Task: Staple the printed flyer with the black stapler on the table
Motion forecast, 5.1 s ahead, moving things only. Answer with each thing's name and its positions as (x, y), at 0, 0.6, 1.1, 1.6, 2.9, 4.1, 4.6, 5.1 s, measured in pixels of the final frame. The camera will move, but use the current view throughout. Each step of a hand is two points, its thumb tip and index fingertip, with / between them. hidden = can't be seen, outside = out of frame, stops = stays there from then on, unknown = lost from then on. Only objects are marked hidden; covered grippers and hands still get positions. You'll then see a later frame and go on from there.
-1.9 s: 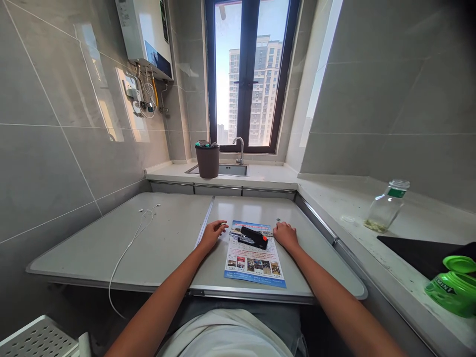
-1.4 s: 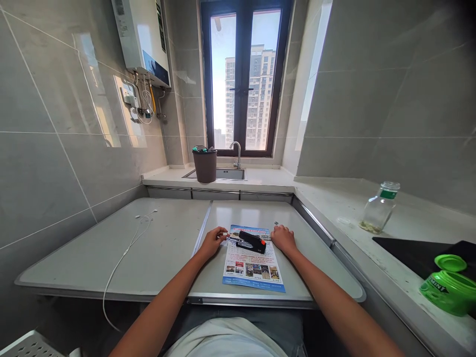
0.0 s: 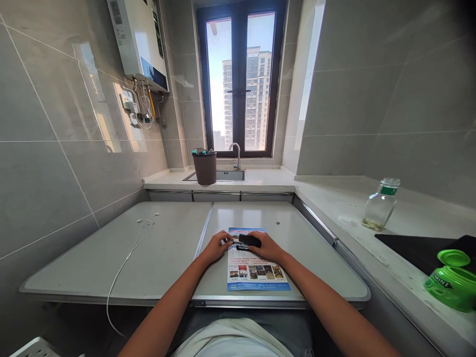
black stapler: (249, 242) (250, 243) (254, 241) (255, 240) (264, 224) (264, 230) (264, 241) (263, 242)
printed flyer: (255, 260) (255, 260) (255, 260) (255, 260) (253, 261) (242, 257) (237, 253) (237, 252)
left hand: (232, 243)/(234, 242) (232, 245)/(234, 245) (235, 246)/(239, 244) (233, 246)/(235, 245) (238, 249)/(238, 245) (220, 238)/(228, 234) (217, 231)/(224, 229) (216, 230)/(223, 229)
right hand: (249, 247)/(246, 236) (249, 248)/(246, 237) (252, 246)/(250, 236) (253, 246)/(251, 236) (264, 226)/(264, 219) (264, 231)/(264, 225) (262, 227)/(265, 238) (261, 229)/(264, 239)

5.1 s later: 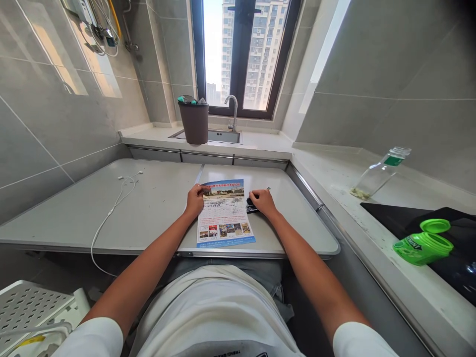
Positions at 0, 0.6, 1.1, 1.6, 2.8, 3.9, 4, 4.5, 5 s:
black stapler: (251, 204) (248, 205) (246, 204) (254, 203) (260, 187) (264, 203) (267, 201) (274, 201) (274, 201)
printed flyer: (225, 212) (225, 214) (225, 214) (224, 215) (226, 218) (268, 222) (272, 222) (274, 218) (274, 218)
right hand: (251, 192)/(252, 202) (248, 193)/(250, 203) (246, 195)/(248, 203) (242, 198)/(244, 200) (263, 191)/(262, 187) (263, 208)/(262, 203) (266, 207)/(264, 201) (282, 178)/(283, 184) (271, 192)/(268, 191)

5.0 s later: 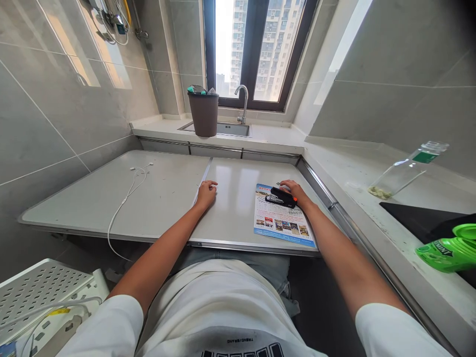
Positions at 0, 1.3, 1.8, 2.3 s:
black stapler: (282, 197) (231, 193) stops
printed flyer: (281, 214) (229, 208) stops
right hand: (280, 188)/(277, 187) (240, 184)/(237, 183) (279, 187)/(278, 191) (278, 187)/(279, 192)

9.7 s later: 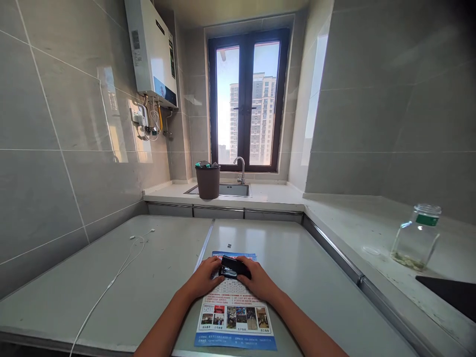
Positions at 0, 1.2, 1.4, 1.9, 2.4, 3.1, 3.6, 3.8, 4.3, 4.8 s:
black stapler: (235, 268) (261, 269) (259, 270) (260, 269) (260, 270) (258, 270) (250, 269) (251, 268) (251, 266) (263, 266)
left hand: (223, 278)/(227, 267) (243, 280)/(247, 269) (241, 280)/(246, 271) (239, 280)/(245, 271) (239, 278)/(245, 272) (239, 274)/(242, 272) (239, 263)/(236, 260) (232, 256)/(236, 259) (230, 260)/(235, 260) (230, 257)/(231, 251)
right hand: (241, 278)/(235, 260) (267, 275)/(263, 263) (264, 277)/(260, 265) (276, 261)/(277, 273) (276, 263)/(283, 272) (265, 268)/(266, 262) (265, 274)/(257, 271) (265, 271)/(255, 268) (266, 270)/(253, 265) (265, 271)/(264, 262)

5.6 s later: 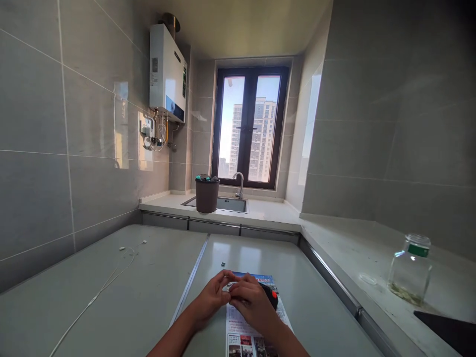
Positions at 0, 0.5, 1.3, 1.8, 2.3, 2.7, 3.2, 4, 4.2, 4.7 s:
black stapler: (269, 295) (269, 295) (269, 295) (269, 295) (269, 295) (269, 295) (269, 295) (258, 290) (259, 295) (261, 296)
left hand: (232, 297)/(235, 280) (220, 270)/(219, 279) (219, 268)/(219, 279) (221, 270)/(220, 280) (226, 269)/(232, 261) (220, 280)/(223, 287) (224, 282)/(225, 288) (230, 290)/(234, 289) stops
right hand: (229, 299)/(227, 303) (279, 256)/(279, 259) (292, 283)/(293, 288) (291, 285)/(291, 291) (292, 284)/(291, 291) (291, 284)/(290, 290) (289, 280)/(290, 288) (261, 298)/(254, 283) (261, 299)/(255, 285) (262, 303)/(256, 289)

